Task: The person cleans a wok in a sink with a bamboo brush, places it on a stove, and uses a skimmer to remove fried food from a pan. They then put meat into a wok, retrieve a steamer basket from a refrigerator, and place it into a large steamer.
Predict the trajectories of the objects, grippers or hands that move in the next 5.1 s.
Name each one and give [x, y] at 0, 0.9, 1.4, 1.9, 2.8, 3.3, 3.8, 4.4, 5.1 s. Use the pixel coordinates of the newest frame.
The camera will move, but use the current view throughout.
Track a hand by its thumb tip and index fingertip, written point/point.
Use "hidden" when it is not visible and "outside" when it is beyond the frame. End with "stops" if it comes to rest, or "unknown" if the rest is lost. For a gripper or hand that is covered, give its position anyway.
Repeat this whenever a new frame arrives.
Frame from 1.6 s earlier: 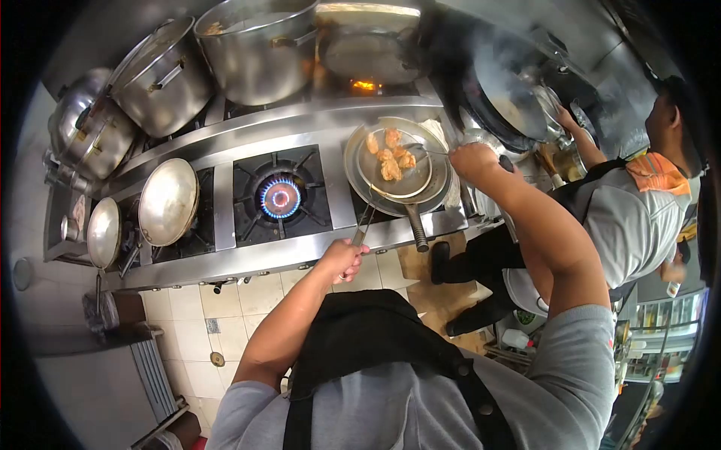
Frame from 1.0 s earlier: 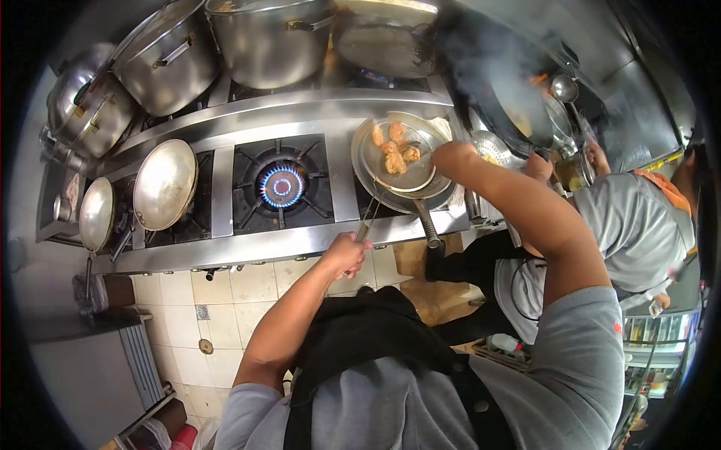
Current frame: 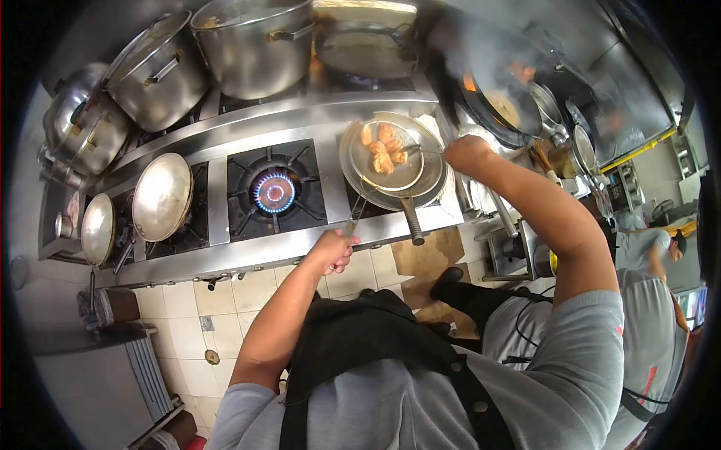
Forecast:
wire mesh skimmer with fried food: [385, 153] [384, 151] [386, 152] [385, 150] [385, 152] [386, 150] [385, 151] [389, 152] [412, 66]
long metal spoon: [426, 151] [421, 147] [425, 155] [429, 134] [402, 155] [391, 150] [393, 178] [437, 174] [474, 183]
left hand: [353, 239]/[356, 238] [348, 239]/[352, 236] [348, 238]/[353, 236] [350, 235]/[353, 236] [352, 238]/[354, 240] [349, 238]/[352, 239] [349, 240]/[354, 239] [355, 238]/[360, 240] [415, 140]/[419, 144]
right hand: [457, 156]/[458, 156] [453, 151]/[454, 150] [455, 167]/[456, 167] [463, 143]/[464, 143] [450, 165]/[448, 165] [421, 147]/[426, 152] [408, 215]/[410, 203] [459, 210]/[455, 205] [479, 225]/[473, 216]

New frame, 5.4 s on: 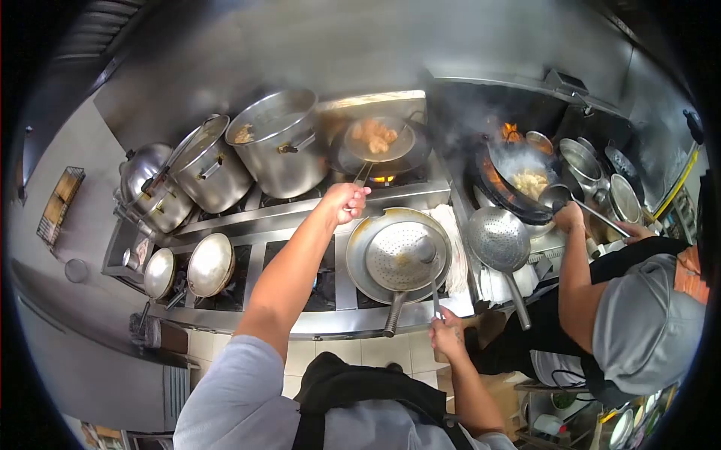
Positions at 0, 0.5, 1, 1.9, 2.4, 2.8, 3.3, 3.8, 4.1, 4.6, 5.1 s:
long metal spoon: [433, 279] [416, 277] [380, 278] hidden hidden hidden hidden hidden hidden hidden hidden
left hand: [363, 186]/[368, 186] [368, 163]/[383, 188] [265, 352]/[274, 355] [168, 410]/[174, 413] [140, 358]/[144, 358] [147, 331]/[152, 333] [158, 354]/[164, 355] [177, 394]/[183, 394] [194, 412]/[200, 410] [200, 409]/[204, 408] [201, 406]/[203, 406]
right hand: [434, 317]/[434, 305] [419, 303]/[421, 296] [395, 299]/[409, 279] [74, 366]/[73, 362] [148, 328]/[158, 328] [162, 306]/[164, 309] [161, 384]/[166, 384] outside outside outside outside

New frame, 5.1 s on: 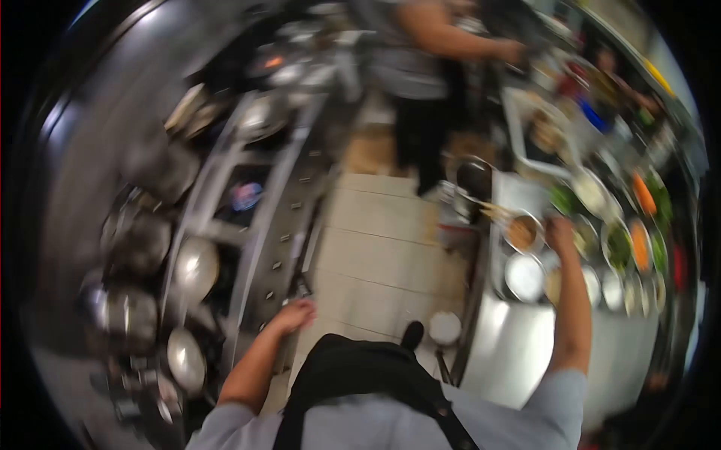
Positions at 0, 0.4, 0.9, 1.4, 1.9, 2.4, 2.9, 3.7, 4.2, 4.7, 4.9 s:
silver wok with black handle: [196, 268] [196, 268] [196, 268] [196, 268] [196, 268] [196, 268] [196, 268] [180, 301] [176, 279] [194, 251] [205, 240]
few small meat bits: hidden hidden hidden [541, 191] [237, 259] [202, 271] [202, 271] [185, 306] [180, 280] [214, 250] [222, 240]
left hand: [313, 306]/[315, 308] [301, 329]/[301, 331] [274, 361]/[276, 365] [277, 351]/[279, 354] [221, 349]/[223, 342] [217, 345]/[219, 342] [207, 311]/[207, 315] [206, 382]/[203, 384] [197, 380]/[196, 380] [197, 366]/[193, 365] [204, 362]/[200, 360]
right hand: [545, 221]/[547, 224] [545, 224]/[546, 223] [552, 218]/[552, 222] [520, 191]/[520, 188] [195, 269]/[199, 271] [169, 249]/[173, 242] [370, 316]/[380, 309] [192, 328]/[178, 298] [173, 321]/[167, 290] [174, 293]/[177, 263] [181, 282]/[186, 250]

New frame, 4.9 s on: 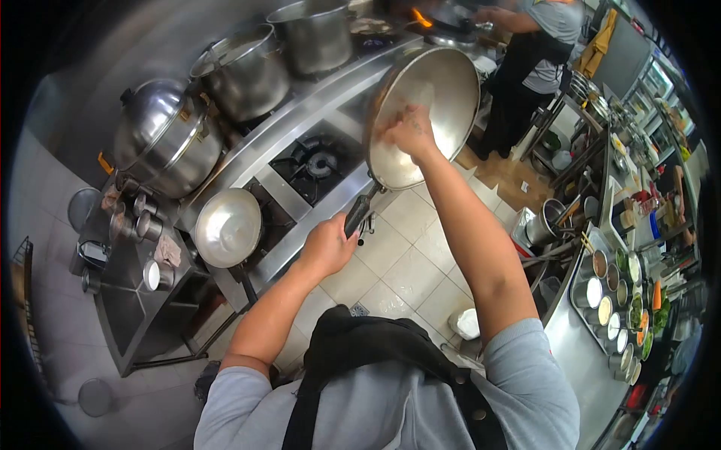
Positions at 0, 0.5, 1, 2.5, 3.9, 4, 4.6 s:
silver wok with black handle: [425, 117] [458, 127] [359, 152] hidden hidden hidden hidden
few small meat bits: [390, 130] [379, 148] [368, 165] hidden hidden hidden hidden
left hand: [357, 231]/[347, 226] [393, 230]/[385, 220] [360, 222]/[355, 223] [572, 382]/[579, 378] outside outside outside
right hand: [381, 131]/[406, 109] [421, 133]/[438, 108] [377, 141]/[384, 120] outside unknown

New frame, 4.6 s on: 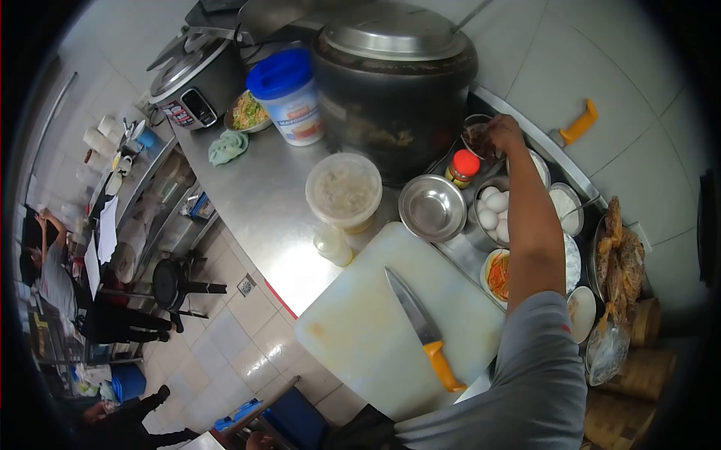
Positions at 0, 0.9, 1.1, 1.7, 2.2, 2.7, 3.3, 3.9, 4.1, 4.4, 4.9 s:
handful of brown meat slices: [482, 137] hidden hidden hidden outside hidden hidden hidden hidden hidden hidden
left hand: [268, 437]/[270, 435] outside outside outside outside outside unknown
right hand: [489, 124]/[491, 125] [499, 99]/[493, 92] [372, 225]/[359, 226] unknown

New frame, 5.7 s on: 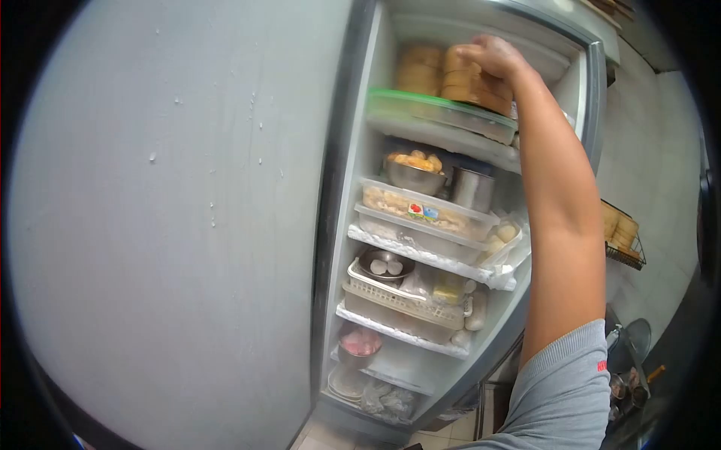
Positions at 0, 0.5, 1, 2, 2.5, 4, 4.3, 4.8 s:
stack of bamboo steamer baskets with dumplings: [478, 77] [478, 77] [478, 77] [474, 74] [474, 71] [368, 248] [370, 248] [410, 97]
single bamboo steamer basket: [421, 56] [421, 56] [421, 56] [421, 56] [421, 56] [420, 53] [419, 44] [508, 28]
left hand: [86, 426]/[70, 397] [80, 384]/[70, 367] [77, 368]/[69, 359] [152, 391]/[128, 377] [475, 88]/[468, 109] [320, 268]/[339, 250] [325, 265]/[340, 248] [370, 92]/[385, 92]
right hand: [459, 46]/[480, 34] [453, 52]/[473, 48] [414, 52]/[422, 39] [459, 66]/[482, 43] [475, 73]/[503, 58] [418, 51]/[431, 57] [413, 36]/[432, 44] [514, 2]/[528, 17]

